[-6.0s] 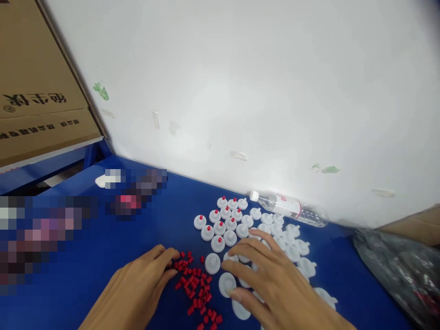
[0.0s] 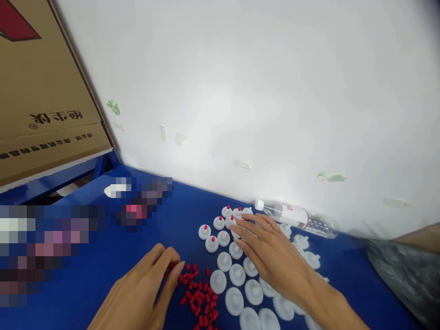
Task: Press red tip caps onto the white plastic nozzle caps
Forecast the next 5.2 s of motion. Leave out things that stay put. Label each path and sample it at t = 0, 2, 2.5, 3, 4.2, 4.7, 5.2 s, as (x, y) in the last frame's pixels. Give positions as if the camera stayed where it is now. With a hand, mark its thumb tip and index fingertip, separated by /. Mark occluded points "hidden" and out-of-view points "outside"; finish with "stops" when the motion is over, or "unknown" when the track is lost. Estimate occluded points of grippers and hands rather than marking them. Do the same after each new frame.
white plastic nozzle cap: hidden (223, 296) (246, 221) (244, 224) hidden (241, 227) (241, 227)
right hand: (241, 240)/(229, 228) (238, 314)/(225, 310) (249, 234)/(240, 217) (251, 231)/(243, 227) (239, 225)/(233, 211) unknown

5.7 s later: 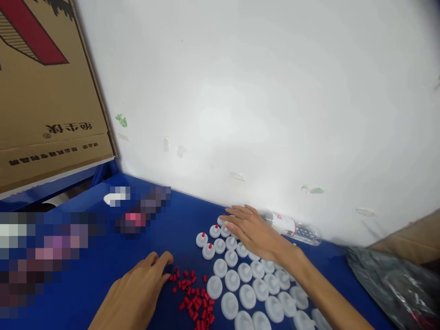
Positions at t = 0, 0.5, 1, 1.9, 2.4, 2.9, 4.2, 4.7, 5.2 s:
white plastic nozzle cap: (225, 231) (225, 231) (225, 231) (215, 266) (203, 308) (228, 230) (224, 233) stops
white plastic nozzle cap: (214, 231) (214, 231) (214, 231) (214, 231) (214, 231) (214, 231) hidden (194, 297) (213, 228)
left hand: (160, 274)/(169, 267) (185, 278)/(187, 274) (165, 263)/(166, 278) (188, 283)/(193, 278) unknown
right hand: (229, 225)/(220, 219) (199, 282)/(193, 288) (223, 222)/(216, 214) (211, 287)/(211, 290) (208, 316)/(197, 327) (229, 238)/(219, 227) (207, 282)/(206, 288) (196, 299)/(188, 316) (217, 242)/(208, 226)

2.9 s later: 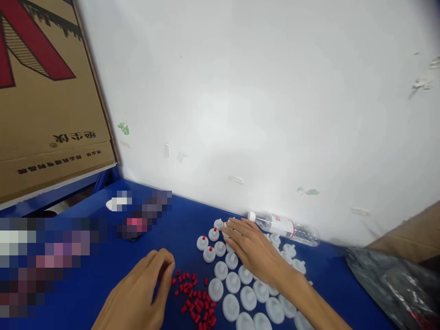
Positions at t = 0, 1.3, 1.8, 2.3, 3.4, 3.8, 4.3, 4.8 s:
white plastic nozzle cap: (214, 234) hidden (196, 296) (214, 231) (213, 237) stops
white plastic nozzle cap: (202, 243) (202, 243) (202, 243) (202, 243) (190, 277) (191, 275) (200, 253) (205, 239)
left hand: (170, 264)/(173, 274) (188, 277)/(190, 279) unknown
right hand: (229, 240)/(219, 230) (208, 282)/(207, 288) (197, 297)/(190, 314) (217, 244)/(208, 229) (195, 278)/(182, 280) (193, 291)/(184, 300) (192, 294)/(185, 313) (205, 249)/(195, 237)

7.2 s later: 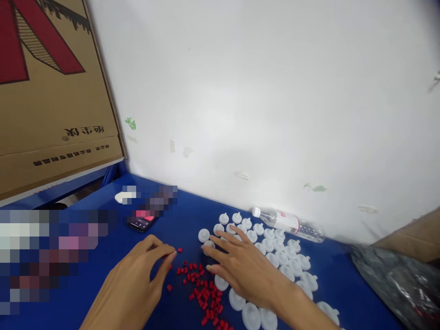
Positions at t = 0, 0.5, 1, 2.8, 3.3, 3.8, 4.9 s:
left hand: (172, 251)/(176, 258) (183, 259)/(184, 258) (186, 206)/(187, 220) (213, 283)/(222, 282) (234, 328)/outside outside outside
right hand: (209, 269)/(201, 249) (336, 259)/(316, 245) (341, 269)/(323, 258) (386, 300)/(354, 286) unknown

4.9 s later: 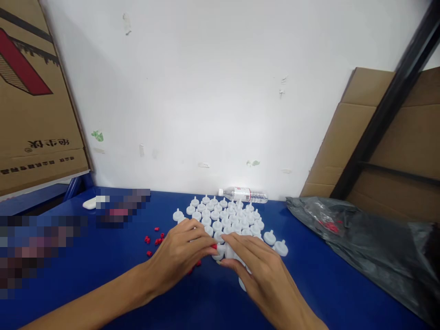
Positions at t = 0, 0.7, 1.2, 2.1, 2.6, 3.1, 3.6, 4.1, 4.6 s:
white plastic nozzle cap: (232, 252) (287, 233) (301, 250) (301, 250) (302, 249) (302, 249) (302, 249) (302, 249) hidden
white plastic nozzle cap: (280, 248) (280, 248) (280, 248) (273, 233) (234, 263) (235, 259) (233, 261) (299, 231) (289, 244)
small red tip cap: (214, 247) (279, 229) (303, 242) (305, 243) (306, 243) (306, 243) (306, 243) hidden hidden
small red tip cap: hidden hidden hidden hidden hidden (218, 249) (260, 235) (289, 226) hidden
left hand: (213, 249)/(218, 245) (209, 256)/(211, 255) (200, 267)/(199, 263) (207, 246)/(218, 243) (216, 259)/(222, 255) (217, 253)/(223, 249) (214, 253)/(216, 261) (201, 264)/(197, 262) (209, 256)/(208, 259)
right hand: (225, 261)/(218, 236) (280, 230)/(280, 229) (295, 242)/(297, 240) (274, 227)/(273, 231) (219, 278)/(218, 259) (219, 273)/(224, 257) (220, 270)/(220, 261) (289, 225)/(289, 226) (277, 236)/(270, 233)

